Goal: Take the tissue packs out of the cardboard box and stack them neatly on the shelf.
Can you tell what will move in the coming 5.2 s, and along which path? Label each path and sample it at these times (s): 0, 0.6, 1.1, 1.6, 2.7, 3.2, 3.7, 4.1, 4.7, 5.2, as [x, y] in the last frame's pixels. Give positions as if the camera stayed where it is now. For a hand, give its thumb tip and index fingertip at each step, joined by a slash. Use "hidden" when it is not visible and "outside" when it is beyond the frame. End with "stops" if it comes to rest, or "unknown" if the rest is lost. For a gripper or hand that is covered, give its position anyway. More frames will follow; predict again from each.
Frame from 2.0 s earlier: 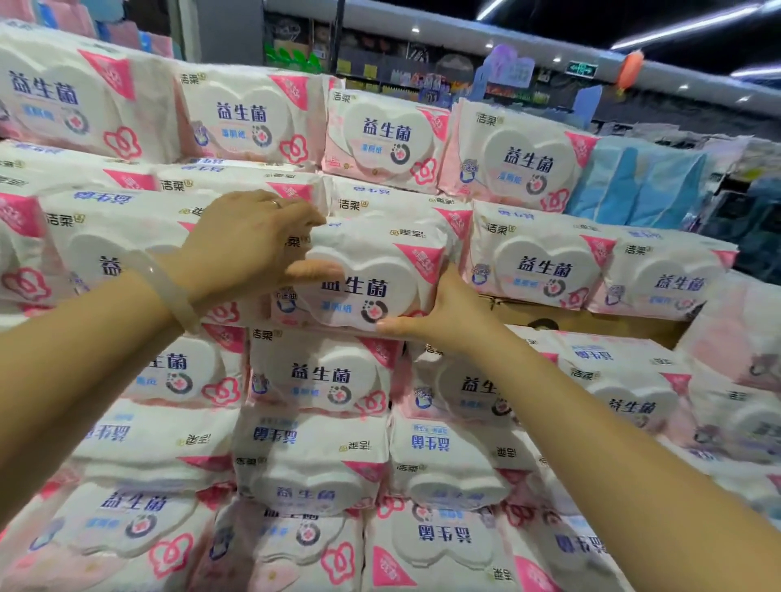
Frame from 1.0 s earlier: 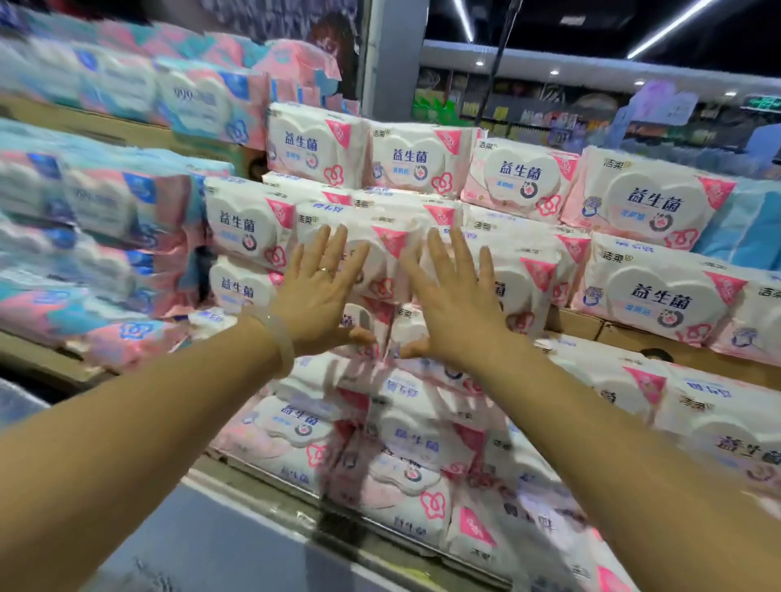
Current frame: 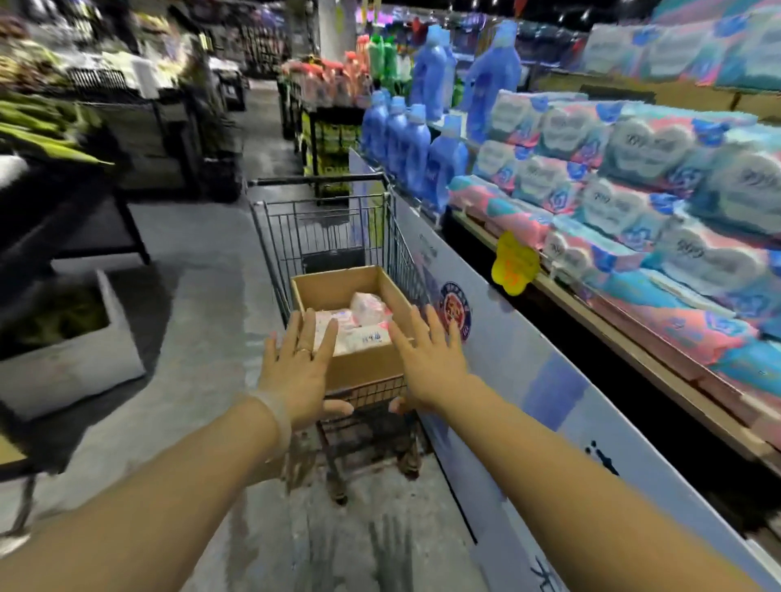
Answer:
white and pink tissue pack: [367, 338] [367, 338] [367, 338] [366, 338] [372, 262] [501, 354] hidden hidden hidden hidden
left hand: [357, 400]/[332, 313] [335, 290]/[322, 251] [356, 327]/[341, 308] [366, 348]/[343, 347] [369, 274]/[371, 259] [486, 369]/[514, 344] unknown
right hand: [389, 396]/[391, 311] [370, 293]/[378, 254] [372, 329]/[392, 310] [374, 346]/[373, 332] [375, 278]/[388, 266] [486, 380]/[528, 367] unknown

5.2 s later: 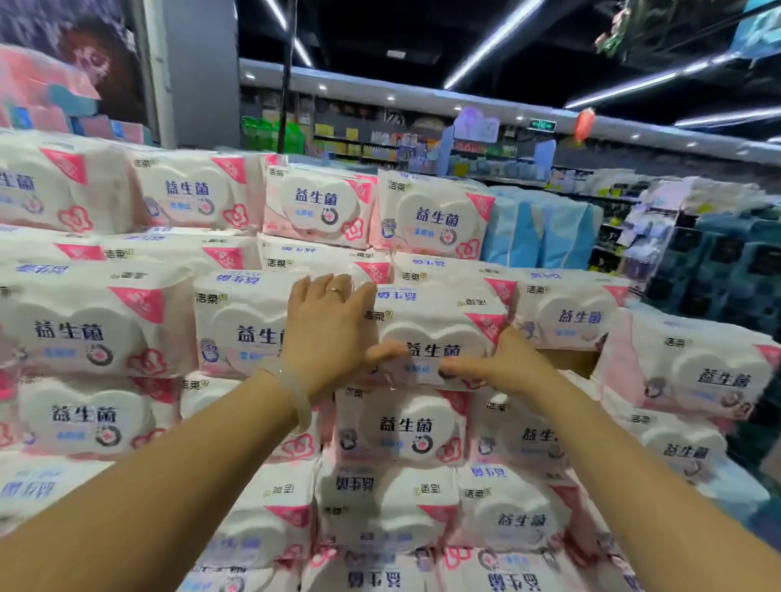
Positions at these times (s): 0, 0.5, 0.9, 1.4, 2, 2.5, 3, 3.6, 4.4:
white and pink tissue pack: [427, 338] [419, 336] [413, 335] [412, 337] [408, 338] stops
left hand: [414, 348]/[369, 290] [412, 349]/[364, 296] [409, 354]/[364, 290] [414, 352]/[357, 299] [387, 367]/[352, 284] [348, 392]/[320, 283] unknown
right hand: [435, 371]/[453, 348] [425, 360]/[456, 317] [412, 373]/[430, 290] [404, 373]/[429, 285] [393, 376]/[413, 284] [379, 397]/[395, 276] outside unknown

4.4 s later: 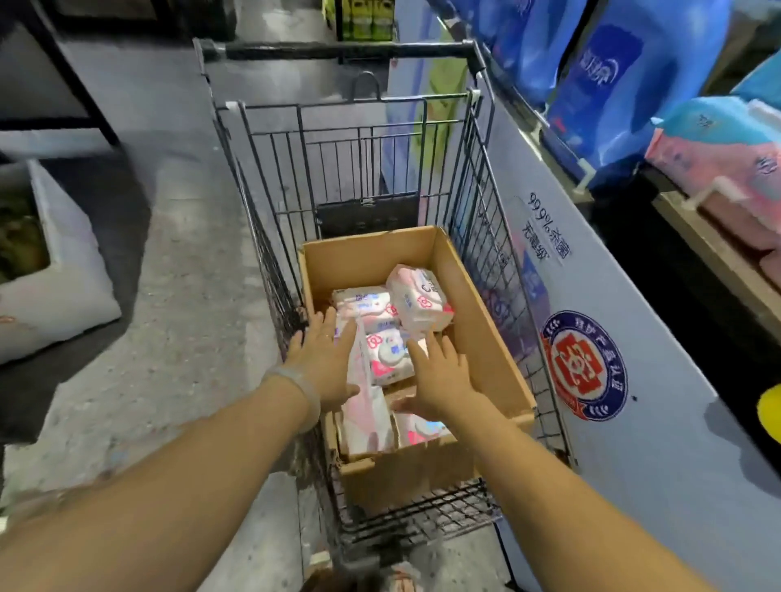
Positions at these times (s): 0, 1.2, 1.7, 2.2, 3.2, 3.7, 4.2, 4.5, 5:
white and pink tissue pack: [365, 425] [389, 426] [405, 411] [414, 375] outside hidden hidden hidden hidden
left hand: [363, 380]/[355, 310] [368, 367]/[355, 354] [413, 383]/[363, 403] [420, 355]/[394, 377] outside unknown
right hand: [387, 399]/[408, 333] [379, 401]/[394, 390] [412, 383]/[425, 375] [422, 349]/[426, 357] outside unknown

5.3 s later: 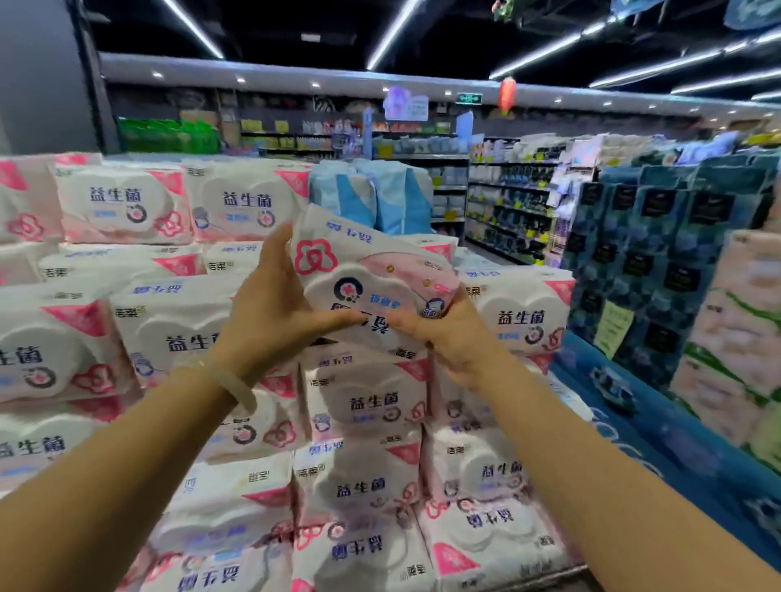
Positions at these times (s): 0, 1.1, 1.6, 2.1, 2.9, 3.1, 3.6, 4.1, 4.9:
white and pink tissue pack: [185, 332] [185, 332] [185, 332] [185, 332] [185, 332] [204, 328] [206, 327] [209, 327] [196, 328]
white and pink tissue pack: [372, 287] [366, 323] [362, 256] [336, 232] [372, 272] [371, 274] [376, 278] [376, 275] [353, 320]
left hand: [376, 318]/[318, 230] [377, 363]/[403, 262] [392, 280]/[302, 180] [356, 258]/[263, 162] [285, 298]/[299, 249] [282, 293]/[293, 290] [294, 285]/[305, 275] [291, 279]/[288, 286] [343, 345]/[331, 273]
right hand: [384, 322]/[400, 274] [385, 343]/[417, 291] [354, 315]/[398, 255] [355, 276]/[368, 172] [389, 308]/[364, 215] [391, 310]/[366, 219] [397, 314]/[371, 224] [396, 312]/[373, 223] [366, 343]/[351, 267]

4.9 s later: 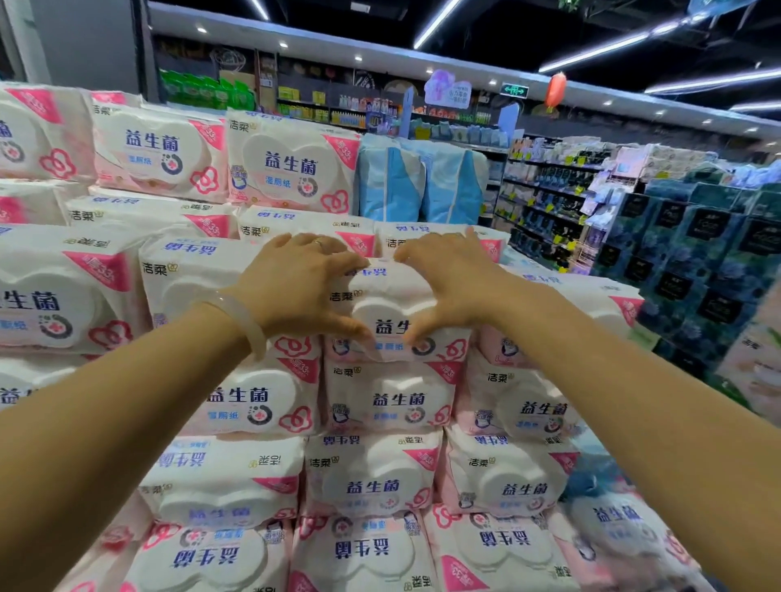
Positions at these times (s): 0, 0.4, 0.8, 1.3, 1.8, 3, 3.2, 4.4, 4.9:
white and pink tissue pack: [393, 311] [408, 311] [413, 308] [410, 320] stops
white and pink tissue pack: [567, 315] [559, 315] [555, 317] [537, 316] [539, 326] stops
left hand: [380, 338]/[373, 256] [395, 338]/[380, 240] [447, 341]/[443, 257] [450, 343]/[457, 253] [432, 355]/[412, 258] unknown
right hand: [403, 338]/[394, 252] [464, 321]/[487, 256] [463, 333]/[493, 268] [505, 325]/[553, 263] [478, 330]/[523, 254] unknown

